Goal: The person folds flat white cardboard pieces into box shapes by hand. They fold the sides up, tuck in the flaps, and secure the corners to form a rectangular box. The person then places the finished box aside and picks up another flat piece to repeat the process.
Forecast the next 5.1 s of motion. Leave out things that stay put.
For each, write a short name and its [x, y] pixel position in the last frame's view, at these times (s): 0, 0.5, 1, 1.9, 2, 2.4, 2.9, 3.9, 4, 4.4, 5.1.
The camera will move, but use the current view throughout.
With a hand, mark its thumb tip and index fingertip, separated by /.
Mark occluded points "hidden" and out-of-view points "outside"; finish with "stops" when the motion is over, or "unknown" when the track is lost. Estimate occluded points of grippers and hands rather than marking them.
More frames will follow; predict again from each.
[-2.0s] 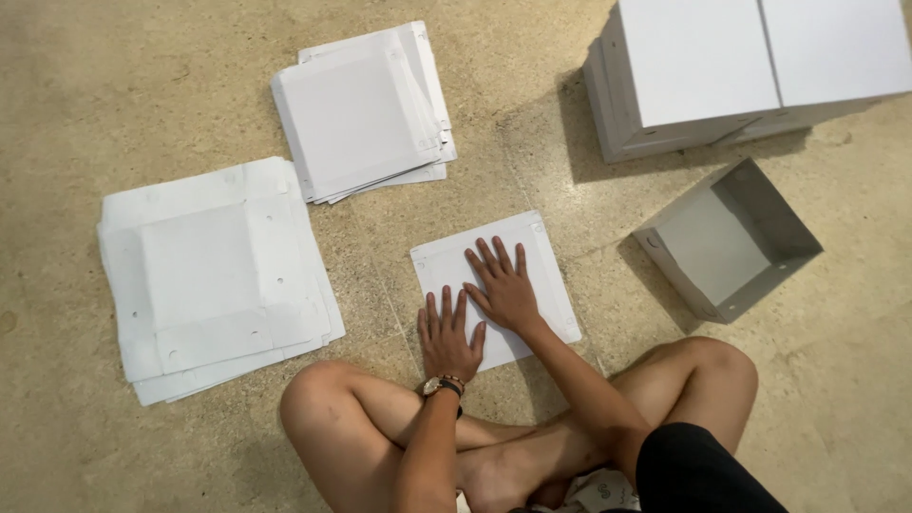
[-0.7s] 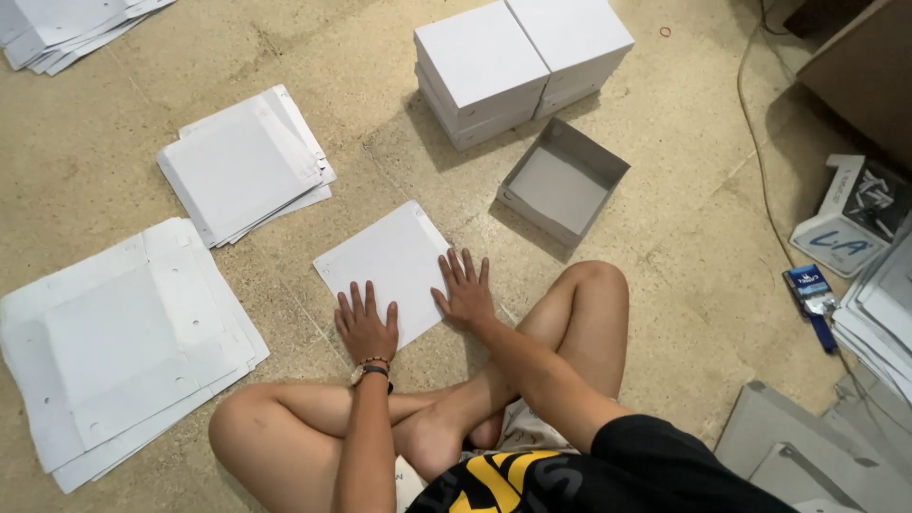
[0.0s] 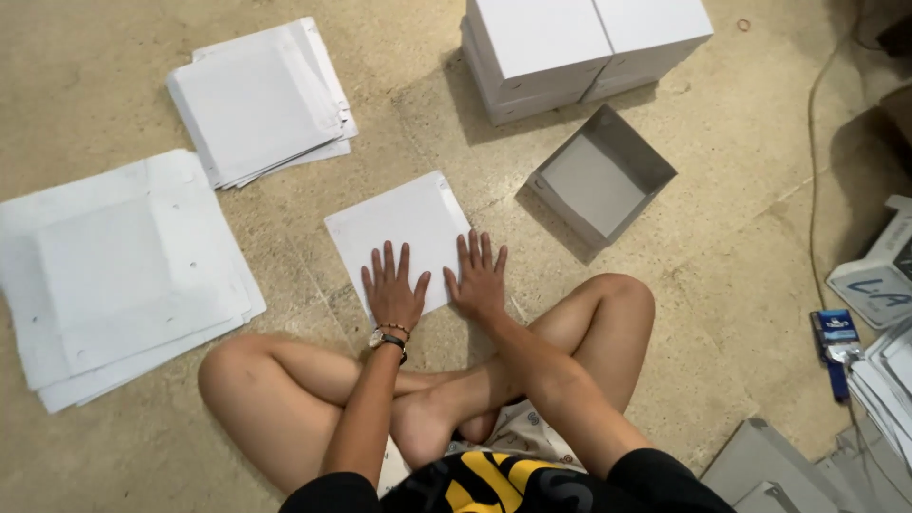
flat white cardboard sheet with folded edges: [406, 249] [419, 238] [418, 236] [424, 233] [422, 233] [417, 235] [413, 234] [413, 231] stops
left hand: [429, 271]/[406, 246] [392, 277]/[356, 259] [392, 272]/[356, 254] [395, 272]/[359, 253] [396, 271]/[359, 254] [392, 272]/[356, 253] [385, 274]/[351, 256] [388, 212]/[361, 191] [397, 225]/[366, 204] [405, 266]/[370, 243] [402, 260]/[369, 237]
right hand: [443, 269]/[458, 238] [406, 299]/[405, 258] [412, 187]/[432, 162] [436, 191]/[463, 163] [406, 225]/[414, 188] [425, 194]/[442, 167] [438, 248]/[450, 217] [443, 253]/[453, 221] [443, 254]/[451, 222] [442, 254]/[453, 223] [409, 209]/[424, 179]

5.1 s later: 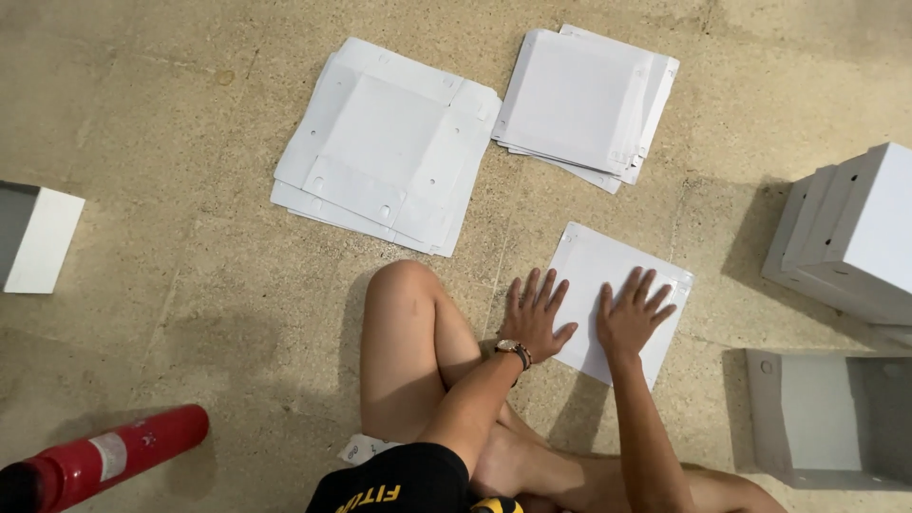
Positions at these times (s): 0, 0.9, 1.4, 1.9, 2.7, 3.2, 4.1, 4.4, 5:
left hand: [578, 326]/[567, 282] [576, 327]/[564, 284] [579, 328]/[566, 284] [578, 326]/[565, 282] [580, 328]/[568, 284] [637, 346]/[647, 315] [588, 353]/[579, 309] [584, 349]/[582, 310] [591, 349]/[584, 308]
right hand: [615, 286]/[648, 272] [633, 302]/[648, 282] [583, 340]/[601, 314] [653, 292]/[685, 280] [583, 342]/[610, 318] [626, 348]/[663, 332] [633, 348]/[669, 337] [573, 353]/[581, 323] [618, 299]/[649, 276]

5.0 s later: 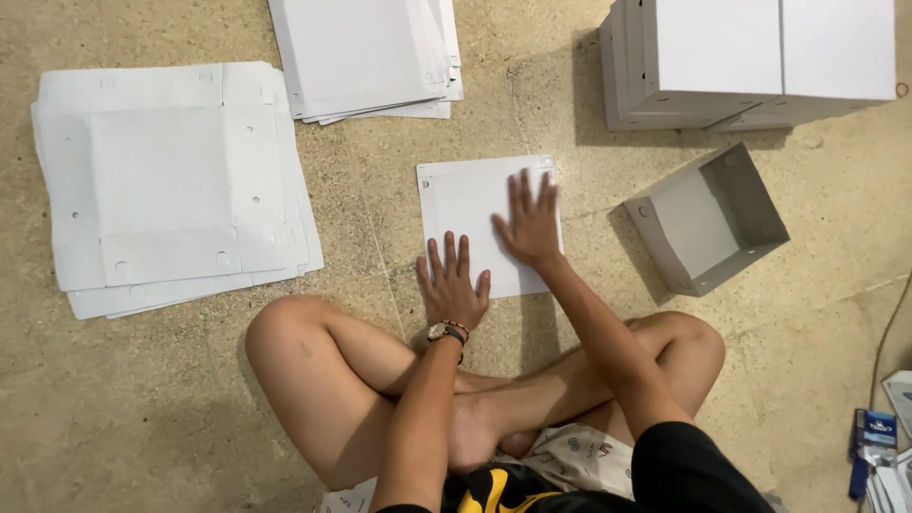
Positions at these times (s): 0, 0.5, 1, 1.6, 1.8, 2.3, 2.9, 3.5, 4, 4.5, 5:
flat white cardboard sheet with folded edges: [490, 228] [491, 229] [498, 246] [488, 254] [490, 250] [490, 242] [488, 245] [488, 244] [491, 240] stops
left hand: [488, 272]/[464, 238] [488, 275]/[464, 239] [482, 283]/[459, 247] [482, 299]/[456, 265] [483, 297]/[457, 263] [482, 294]/[456, 260] [483, 291]/[456, 258] [485, 292]/[459, 258] [484, 293]/[464, 255] stops
right hand: [491, 212]/[507, 175] [548, 217]/[566, 191] [512, 340]/[528, 299] [492, 283]/[504, 246] [508, 240]/[522, 211] [525, 210]/[539, 187] [506, 216]/[526, 189] [530, 210]/[548, 190] [545, 177]/[558, 197] [546, 173]/[554, 189] [551, 169]/[552, 183]

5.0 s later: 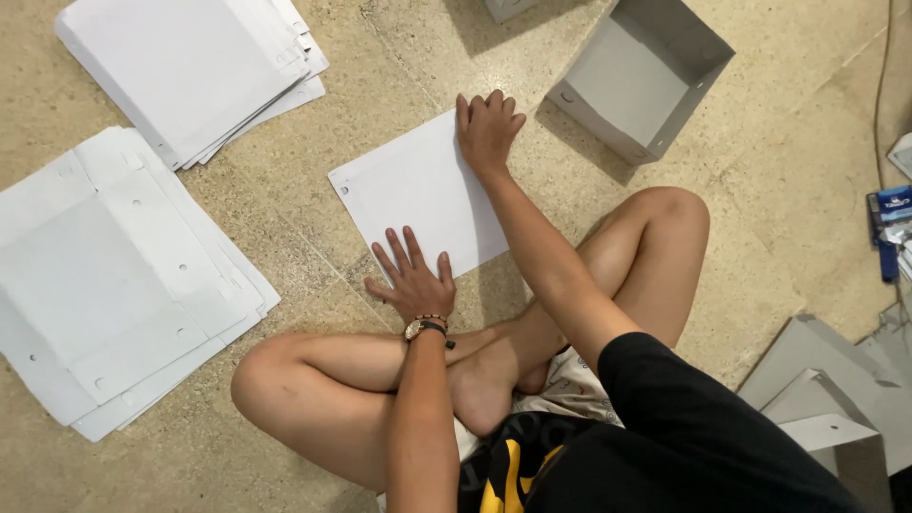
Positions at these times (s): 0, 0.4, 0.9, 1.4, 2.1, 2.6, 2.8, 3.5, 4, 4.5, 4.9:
left hand: [442, 253]/[403, 227] [443, 255]/[407, 227] [449, 254]/[411, 227] [448, 254]/[410, 227] [361, 210]/[362, 219] [334, 187]/[340, 200] [340, 183]/[337, 194] [330, 174]/[345, 183] [329, 176]/[343, 184] [338, 173]/[342, 187] [326, 172]/[340, 179]
right hand: [461, 100]/[471, 113] [458, 109]/[476, 126] [458, 106]/[478, 125] [458, 106]/[475, 120] [458, 111]/[474, 118] [463, 107]/[474, 122] [462, 107]/[475, 123] [464, 107]/[475, 118] [464, 107]/[475, 118] [464, 108]/[474, 119] [498, 153]/[515, 165]

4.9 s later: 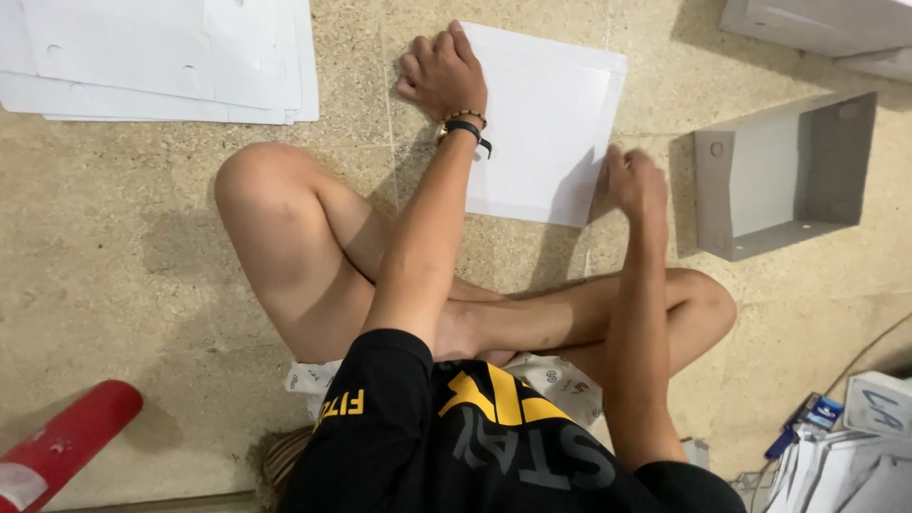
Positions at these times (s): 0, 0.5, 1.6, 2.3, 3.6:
flat white cardboard sheet with folded edges: [534, 124] [524, 107] [535, 136] stops
left hand: [456, 27]/[457, 46] [468, 178]/[440, 172] [460, 161]/[456, 152] [518, 173]/[512, 125] [516, 87]/[486, 47]
right hand: [614, 145]/[613, 166] [586, 170]/[596, 198] [582, 208]/[600, 224] [583, 75]/[629, 40] [549, 165]/[593, 131]

